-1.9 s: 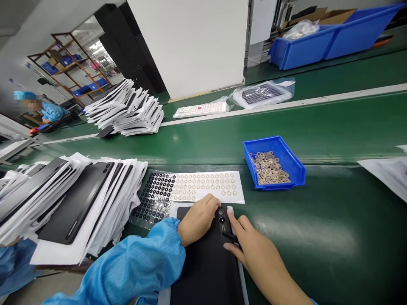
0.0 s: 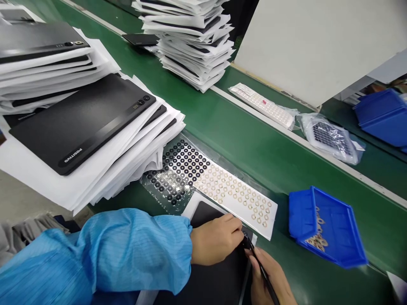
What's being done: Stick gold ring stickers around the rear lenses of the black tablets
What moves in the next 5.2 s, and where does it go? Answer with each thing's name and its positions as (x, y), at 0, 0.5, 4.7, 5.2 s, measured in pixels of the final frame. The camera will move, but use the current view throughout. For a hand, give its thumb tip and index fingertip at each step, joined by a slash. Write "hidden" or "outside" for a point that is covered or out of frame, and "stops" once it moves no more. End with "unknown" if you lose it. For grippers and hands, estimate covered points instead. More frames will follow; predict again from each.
black tweezers: (265, 275) (287, 281) hidden hidden
black tablet with white sheet: (84, 121) (84, 121) (196, 246) (212, 257)
left hand: (234, 238)/(237, 242) (248, 242)/(243, 237) (170, 264)/(156, 255) (182, 260)/(181, 255)
right hand: (252, 256)/(250, 250) (277, 264)/(267, 260) unknown

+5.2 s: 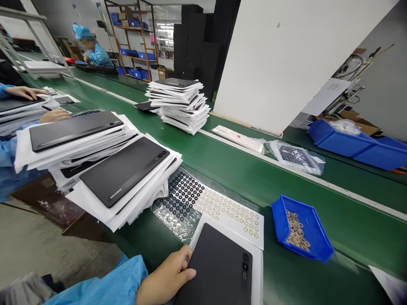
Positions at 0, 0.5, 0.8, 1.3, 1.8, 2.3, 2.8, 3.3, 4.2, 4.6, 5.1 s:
black tweezers: hidden (308, 281) (275, 241) (272, 240) (288, 275) (289, 277) (288, 278) (288, 279) (294, 281) (291, 284) (317, 293)
black tablet with white sheet: (218, 275) (226, 274) (227, 271) (227, 267) (223, 272) (223, 276) (222, 276) (224, 277) (228, 280) (229, 280) (223, 283)
gold ring sticker: hidden hidden (251, 229) (246, 229) (254, 263) stops
left hand: (190, 272)/(189, 267) (219, 256)/(216, 254) (247, 255)/(246, 233) (245, 252)/(245, 233) (246, 258)/(243, 261) (246, 260)/(244, 262) (246, 260)/(245, 263) (247, 261)/(250, 261) (240, 263)/(258, 264) (244, 270)/(259, 271) (243, 271)/(253, 270)

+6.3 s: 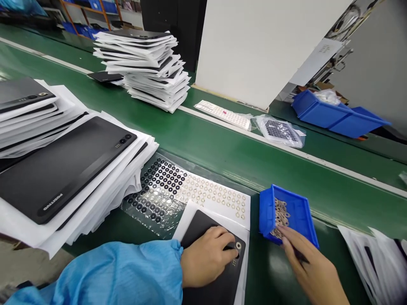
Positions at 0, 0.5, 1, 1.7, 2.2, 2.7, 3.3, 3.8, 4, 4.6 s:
black tweezers: (298, 252) (274, 262) (272, 263) (271, 259) (274, 263) (271, 260) (270, 260) (271, 262) (270, 261) (260, 254)
right hand: (286, 243)/(277, 231) (253, 248)/(248, 248) (252, 249)/(247, 247) (251, 247)/(246, 248) (254, 251)/(249, 250) (250, 246)/(246, 246) (251, 250)/(247, 250) (252, 251)/(247, 250) (250, 250)/(245, 248) (248, 248)/(247, 253)

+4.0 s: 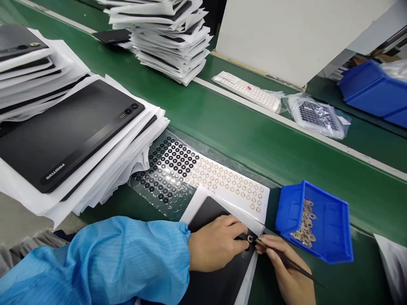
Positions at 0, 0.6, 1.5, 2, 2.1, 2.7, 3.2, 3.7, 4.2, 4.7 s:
black tweezers: (290, 263) (279, 254) (257, 243) (335, 246) (306, 238) (168, 199) (167, 198) (177, 199) (269, 235) (266, 235)
black tablet with white sheet: (214, 259) (213, 259) (201, 262) (203, 262) (207, 263) (148, 271) (148, 271) (148, 271) (192, 256) (192, 249)
black lens ring sticker: hidden hidden hidden hidden hidden hidden hidden (166, 191) (246, 237) (246, 240)
left hand: (242, 246)/(245, 247) (242, 247)/(246, 246) (242, 247)/(241, 246) (239, 249)/(246, 246) (241, 254)/(246, 249) (159, 203)/(162, 192) (159, 204)/(161, 194) (157, 204)/(160, 193) (185, 257)/(198, 251) (180, 250)/(198, 247)
right hand: (266, 246)/(260, 243) (264, 244)/(261, 249) (253, 239)/(250, 241) (324, 241)/(328, 249) unknown

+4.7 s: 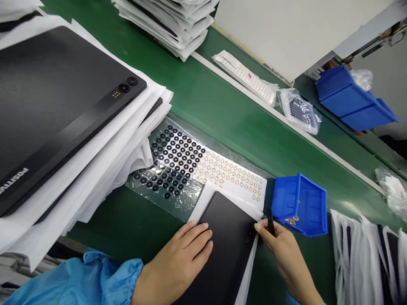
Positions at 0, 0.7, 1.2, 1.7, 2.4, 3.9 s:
black tweezers: (270, 223) (274, 231) (258, 264) (263, 269) (266, 271) (267, 273)
black tablet with white sheet: (218, 252) (236, 278) (258, 275) (263, 274) stops
black lens ring sticker: (253, 229) (256, 229) (263, 229) hidden hidden hidden
left hand: (201, 252)/(215, 244) (201, 259)/(218, 250) (244, 236)/(247, 238) (254, 224)/(257, 231) stops
right hand: (254, 222)/(257, 229) (259, 230)/(263, 236) (269, 260)/(258, 238) (275, 263)/(263, 240) (278, 264)/(265, 240) (280, 266)/(269, 242)

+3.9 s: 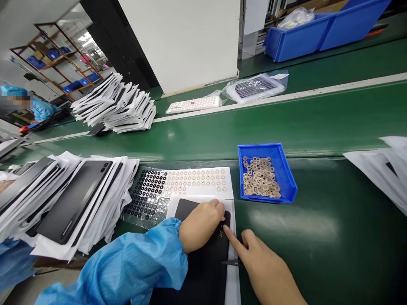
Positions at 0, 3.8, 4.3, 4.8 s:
black tablet with white sheet: (76, 201) (66, 182) (167, 229) (188, 240)
left hand: (221, 216)/(222, 222) outside (101, 259)/(135, 219) (153, 238)/(156, 220)
right hand: (260, 254)/(228, 227) (19, 210)/(27, 226) unknown

